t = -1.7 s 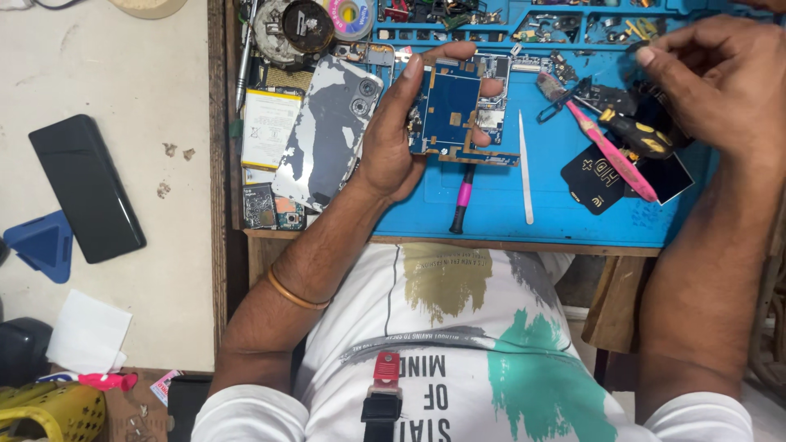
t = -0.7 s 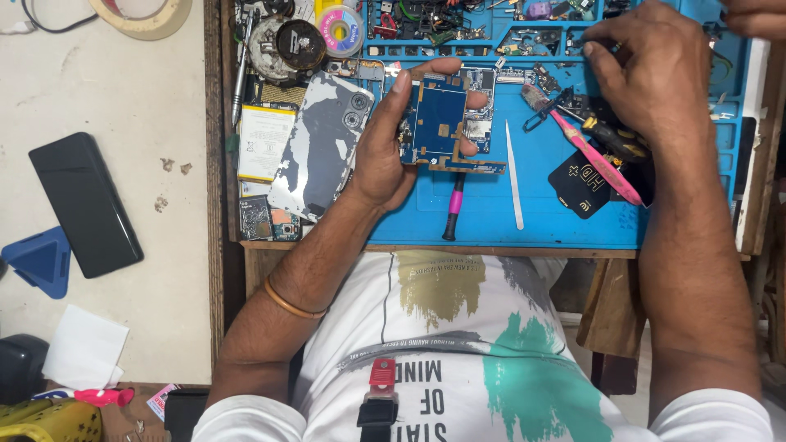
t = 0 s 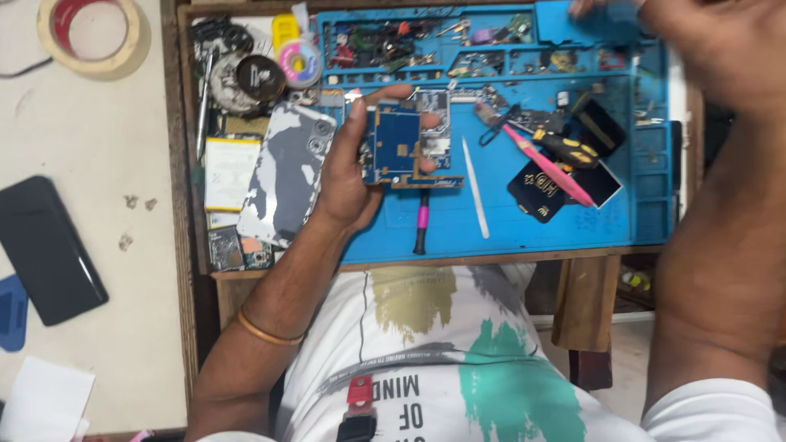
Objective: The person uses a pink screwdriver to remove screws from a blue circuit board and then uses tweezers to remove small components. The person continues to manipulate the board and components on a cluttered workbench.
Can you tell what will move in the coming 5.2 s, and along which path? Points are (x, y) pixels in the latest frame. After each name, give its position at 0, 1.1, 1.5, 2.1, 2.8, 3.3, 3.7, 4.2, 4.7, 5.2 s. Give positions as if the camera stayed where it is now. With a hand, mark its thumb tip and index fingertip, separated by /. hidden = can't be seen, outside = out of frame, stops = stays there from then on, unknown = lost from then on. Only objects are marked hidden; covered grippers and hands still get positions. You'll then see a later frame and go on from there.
blue L-shaped circuit board: (398, 144) (384, 133) (381, 134) (384, 136) (323, 118) (182, 93) (184, 96) (165, 89) (162, 89) (158, 89)
tangle of wires and small components: (383, 47) (383, 47) (383, 47) (383, 47) (383, 47) (383, 47) (383, 47) (404, 44) (396, 47) (388, 49)
left hand: (352, 102)/(408, 89) (337, 96)/(387, 77) (335, 98)/(386, 77) (337, 100)/(387, 77) (242, 103)/(309, 57) (73, 125)/(119, 44) (72, 120)/(139, 52) (48, 109)/(152, 61) (54, 112)/(141, 49) (55, 110)/(146, 51)
right hand: (621, 58)/(623, 45) (558, 29)/(544, 17) (559, 41)/(535, 26) (531, 52)/(504, 41) (511, 54)/(483, 37) unknown

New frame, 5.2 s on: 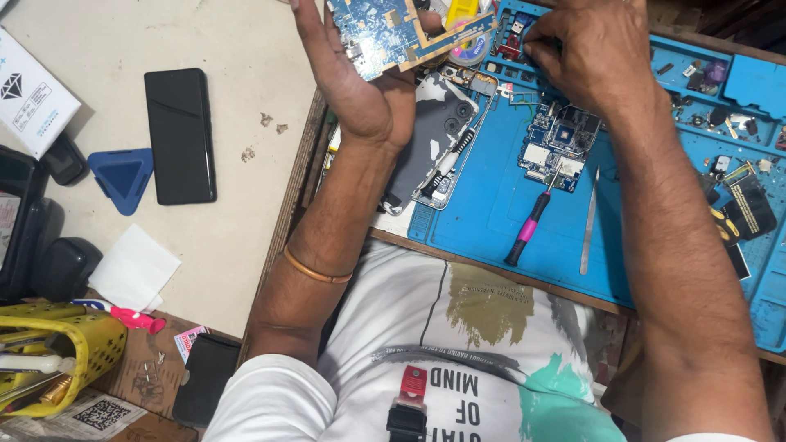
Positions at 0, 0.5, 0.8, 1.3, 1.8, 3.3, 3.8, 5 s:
blue L-shaped circuit board: (378, 23) (381, 25) (378, 25) (381, 26) (383, 24) (553, 40) outside (441, 27)
tangle of wires and small components: (579, 53) (572, 53) (565, 54) (575, 57) (593, 54) (607, 44) (607, 44) (593, 55)
left hand: (297, 14)/outside (300, 16)/outside (297, 12)/outside (301, 13)/outside (309, 10)/outside outside/(580, 11) outside outside
right hand: (536, 51)/(539, 41) (577, 29)/(580, 14) (557, 42)/(555, 31) (580, 37)/(581, 23) (626, 37)/(623, 24) (688, 44)/(682, 48) (666, 59)/(665, 38) (647, 57)/(627, 39)

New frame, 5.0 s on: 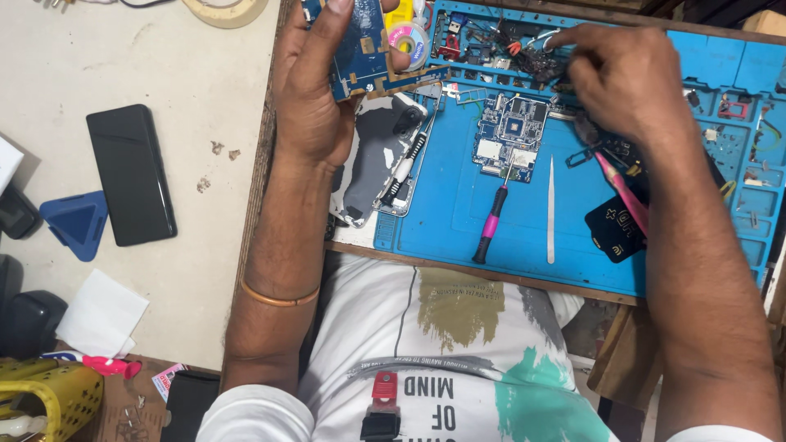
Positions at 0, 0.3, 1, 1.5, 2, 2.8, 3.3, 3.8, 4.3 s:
blue L-shaped circuit board: (359, 47) (363, 50) (363, 50) (356, 47) (353, 49) (332, 40) (380, 38) (489, 129) (464, 113)
tangle of wires and small components: (526, 54) (519, 56) (514, 52) (498, 51) (493, 57) (518, 52) (532, 49) stops
left hand: (335, 6)/outside (342, 12)/outside (337, 13)/outside (332, 10)/outside (330, 15)/outside (295, 5)/outside outside (496, 94)/(509, 71) (417, 71)/(481, 56)
right hand: (576, 51)/(555, 36) (566, 54)/(545, 38) (538, 28)/(537, 17) (523, 43)/(510, 27) (508, 43)/(500, 39) (474, 50)/(482, 37) (679, 12)/outside unknown

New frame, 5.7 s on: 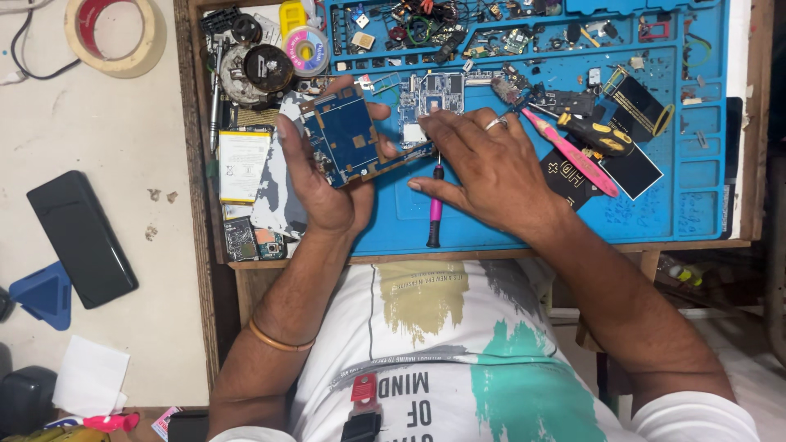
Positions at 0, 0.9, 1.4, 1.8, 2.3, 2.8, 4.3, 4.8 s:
blue L-shaped circuit board: (346, 138) (352, 127) (351, 127) (363, 129) (364, 145) (372, 136) (386, 152) (390, 124)
pink and black screwdriver: (436, 210) (436, 210) (434, 220) (504, 168) (514, 140) (445, 161) (463, 164) (472, 150)
blue circuit board with silver card slots: (432, 108) (431, 144) (423, 156) stops
left hand: (274, 124)/(350, 87) (299, 124)/(334, 77) (296, 128)/(337, 80) (312, 121)/(363, 95) (313, 116)/(375, 114) (337, 125)/(314, 66) outside outside
right hand: (414, 189)/(426, 122) (465, 139)/(461, 124) (438, 220)/(429, 210) (475, 176)/(491, 161) (478, 133)/(477, 142) (415, 177)/(418, 167) (433, 186)/(420, 159) (436, 170)/(428, 146)

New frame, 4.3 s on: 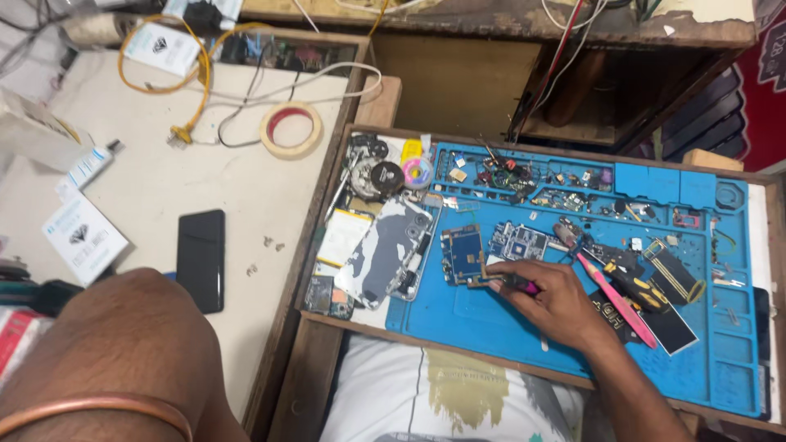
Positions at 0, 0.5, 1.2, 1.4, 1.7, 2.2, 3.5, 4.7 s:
blue L-shaped circuit board: (465, 255) (474, 235) (480, 222) (479, 220) (467, 226) (454, 224) stops
pink and black screwdriver: (524, 285) (531, 276) (537, 258) (541, 254) (506, 281) (504, 287) (517, 292) (544, 275)
left hand: (108, 262)/(62, 189) (235, 247)/(196, 175) (468, 232)/(451, 188) (468, 235)/(447, 191) (490, 255)/(451, 191) (466, 236)/(452, 193) (422, 205)/(461, 180) (474, 257)/(458, 197)
right hand: (498, 290)/(491, 267) (503, 278)/(500, 258) (510, 266)/(510, 245) (512, 260)/(517, 241) (488, 279)/(493, 265) (482, 281)/(488, 266) (497, 287)/(495, 264) (523, 266)/(517, 248)

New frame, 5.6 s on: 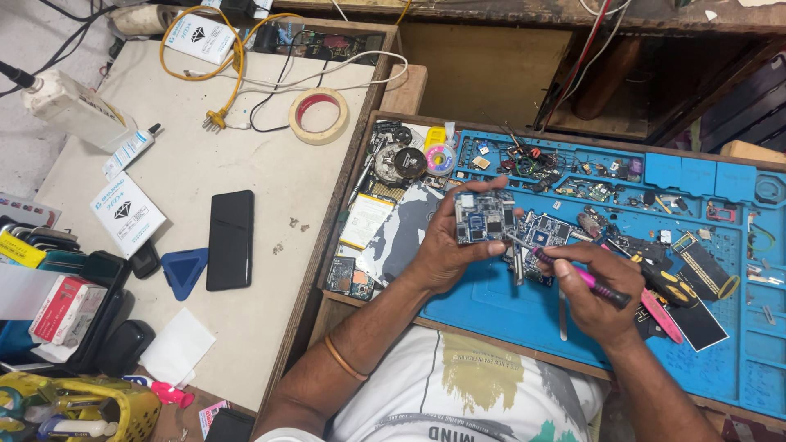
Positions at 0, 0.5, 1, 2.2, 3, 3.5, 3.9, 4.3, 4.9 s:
blue L-shaped circuit board: (485, 219) (495, 223) (489, 218) (485, 225) (484, 224) (481, 218) (482, 217) (498, 231) (498, 229)
pink and black screwdriver: (583, 277) (569, 279) (561, 288) (556, 286) (554, 288) (550, 295) (557, 288) (580, 294) (559, 309)
left hand: (501, 250)/(488, 188) (509, 257)/(506, 191) (502, 251)/(495, 183) (456, 203)/(516, 204) (453, 202)/(516, 204) (450, 200)/(508, 197) (453, 203)/(509, 197) (484, 255)/(513, 198) (497, 261)/(504, 194)
right hand: (559, 261)/(552, 247) (547, 267)/(544, 248) (539, 279)/(534, 260) (532, 278)/(530, 259) (529, 278)/(530, 259) (525, 285)/(523, 268) (534, 281)/(530, 263) (554, 278)/(550, 264) (536, 289)/(536, 274)

